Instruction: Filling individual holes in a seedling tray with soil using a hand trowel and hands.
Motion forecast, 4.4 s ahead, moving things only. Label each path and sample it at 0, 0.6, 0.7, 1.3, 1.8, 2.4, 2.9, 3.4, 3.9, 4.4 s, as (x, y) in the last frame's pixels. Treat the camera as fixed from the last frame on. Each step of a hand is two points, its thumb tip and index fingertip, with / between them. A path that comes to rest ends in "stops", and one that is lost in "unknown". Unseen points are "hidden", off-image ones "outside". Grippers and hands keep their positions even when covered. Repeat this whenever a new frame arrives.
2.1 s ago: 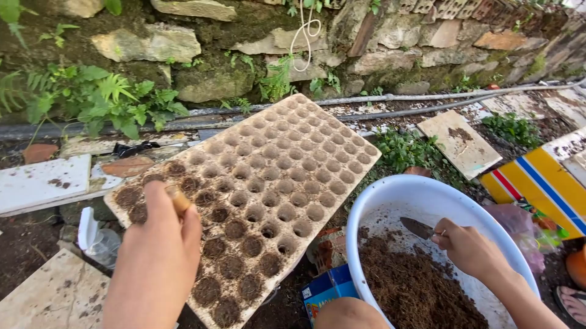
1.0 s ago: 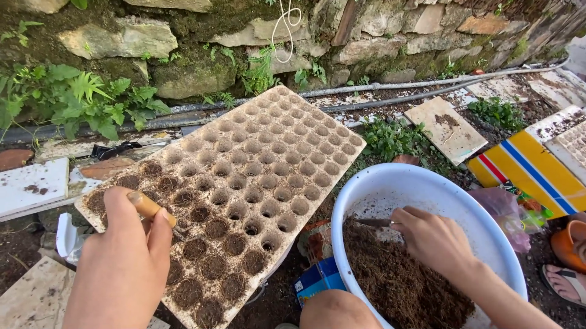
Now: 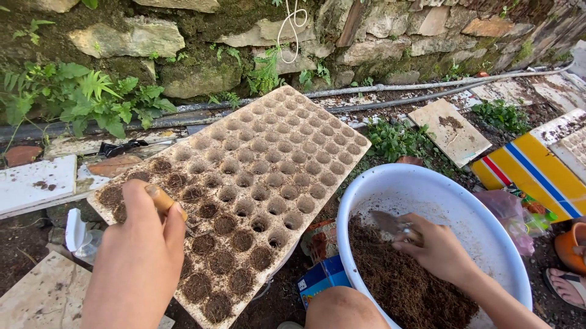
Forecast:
small hand trowel with wooden handle: (401, 230) (534, 293) (480, 269) (391, 284) (416, 244) (396, 237) (398, 250) (395, 256) (389, 265) (408, 246)
right hand: (400, 246)/(396, 226) (525, 302)/(521, 278) (489, 291)/(485, 273) (421, 282)/(400, 272) (446, 259)/(432, 251) (425, 239)/(404, 228) (410, 243)/(414, 246) (403, 250)/(410, 255) (396, 264)/(407, 271) (416, 246)/(417, 257)

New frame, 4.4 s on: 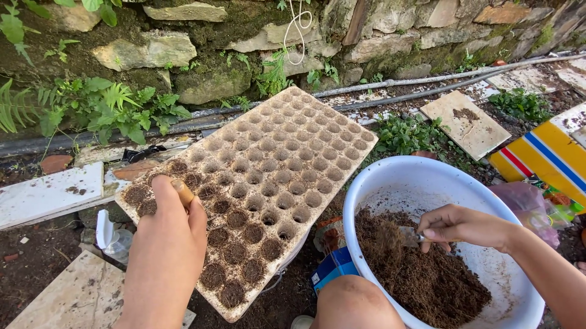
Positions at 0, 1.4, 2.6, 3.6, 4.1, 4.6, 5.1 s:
small hand trowel with wooden handle: (416, 238) (400, 229) (400, 241) (433, 235) (399, 240) (386, 243) (369, 254)
right hand: (423, 236)/(425, 248) (405, 223)/(407, 230) (415, 234)/(402, 240) (463, 233)/(443, 231) (434, 248)/(413, 240) (414, 247)/(406, 247) (392, 268)/(387, 262)

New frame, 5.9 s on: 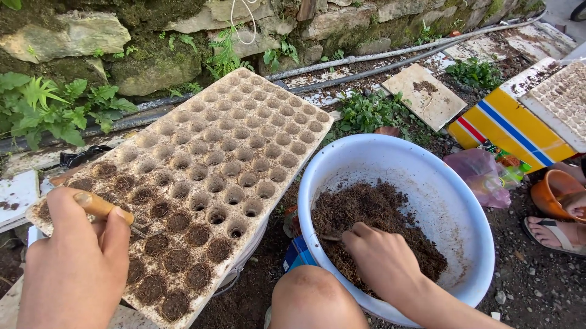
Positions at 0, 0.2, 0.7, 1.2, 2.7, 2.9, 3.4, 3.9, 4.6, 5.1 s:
small hand trowel with wooden handle: (335, 239) (337, 249) (358, 248) (362, 240) (359, 256) (363, 259) (375, 234) (295, 199) (185, 192) (190, 187)
mini hand rake with wooden handle: (106, 210) (106, 208) (108, 209) (108, 209) (109, 207) (110, 206) (108, 208) (12, 184) (99, 172) (112, 174)
left hand: (118, 216)/(95, 215) (117, 214)/(94, 215) (119, 216)/(96, 216) (120, 216)/(99, 217) (120, 213)/(94, 212) (122, 213)/(96, 212) (119, 214)/(103, 217) (33, 185)/(11, 193) (118, 182)/(103, 182) (121, 183)/(110, 176)
right hand: (367, 256)/(357, 249) (347, 258)/(356, 264) (366, 249)/(369, 260) (373, 242)/(372, 246) (367, 260)/(373, 265) (374, 263)/(377, 270) (389, 236)/(381, 240) (313, 202)/(306, 204) (202, 185)/(203, 192) (205, 182)/(209, 184)

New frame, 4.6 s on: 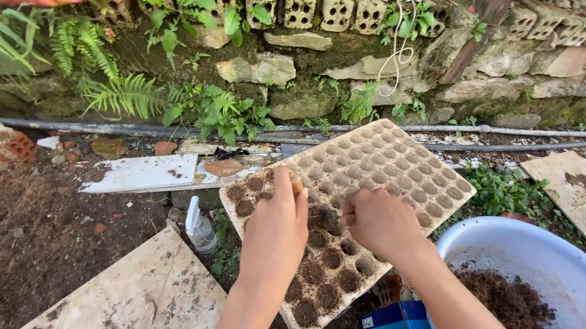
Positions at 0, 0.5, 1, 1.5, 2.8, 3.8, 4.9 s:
small hand trowel with wooden handle: (335, 219) (344, 217) (334, 220) (328, 221) (321, 233) (316, 234) (327, 224)
mini hand rake with wooden handle: (297, 186) (300, 188) (269, 178) (268, 186) stops
left hand: (306, 197)/(297, 194) (304, 198)/(296, 189) (279, 190)/(274, 187) (276, 196)/(270, 196) (271, 201)/(258, 181) (270, 197)/(261, 187) (270, 202)/(261, 187)
right hand: (353, 220)/(349, 225) (361, 218)/(360, 221) (349, 221)/(349, 226) (344, 222)/(342, 228) (333, 236)/(341, 255) (323, 245)/(334, 254) (343, 228)/(343, 240)

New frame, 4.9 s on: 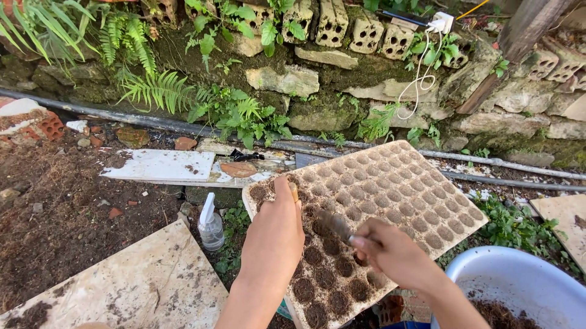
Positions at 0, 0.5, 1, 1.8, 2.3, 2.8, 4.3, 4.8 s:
small hand trowel with wooden handle: (346, 234) (351, 179) (334, 198) (330, 198) (337, 191) (336, 193) (354, 186) (360, 181)
right hand: (361, 239)/(360, 250) (338, 188)/(338, 200) (325, 204)/(329, 217) (324, 208)/(324, 214) (326, 200)/(323, 214) (324, 206)/(324, 215) (338, 199)/(338, 206) (342, 194)/(340, 200)

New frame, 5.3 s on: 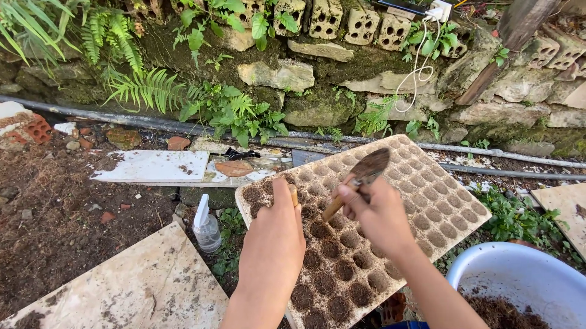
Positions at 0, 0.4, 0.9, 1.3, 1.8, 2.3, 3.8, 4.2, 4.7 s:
small hand trowel with wooden handle: (356, 182) (343, 193) (338, 193) (341, 205) (339, 205) (338, 205) (341, 196) (345, 197) (348, 198)
right hand: (343, 194)/(341, 199) (332, 204)/(339, 213) (329, 202)/(328, 207) (330, 212)/(326, 226) (328, 213)/(326, 223) (328, 214)/(332, 227) (327, 206)/(323, 221) (334, 206)/(338, 224) (336, 206)/(336, 217)

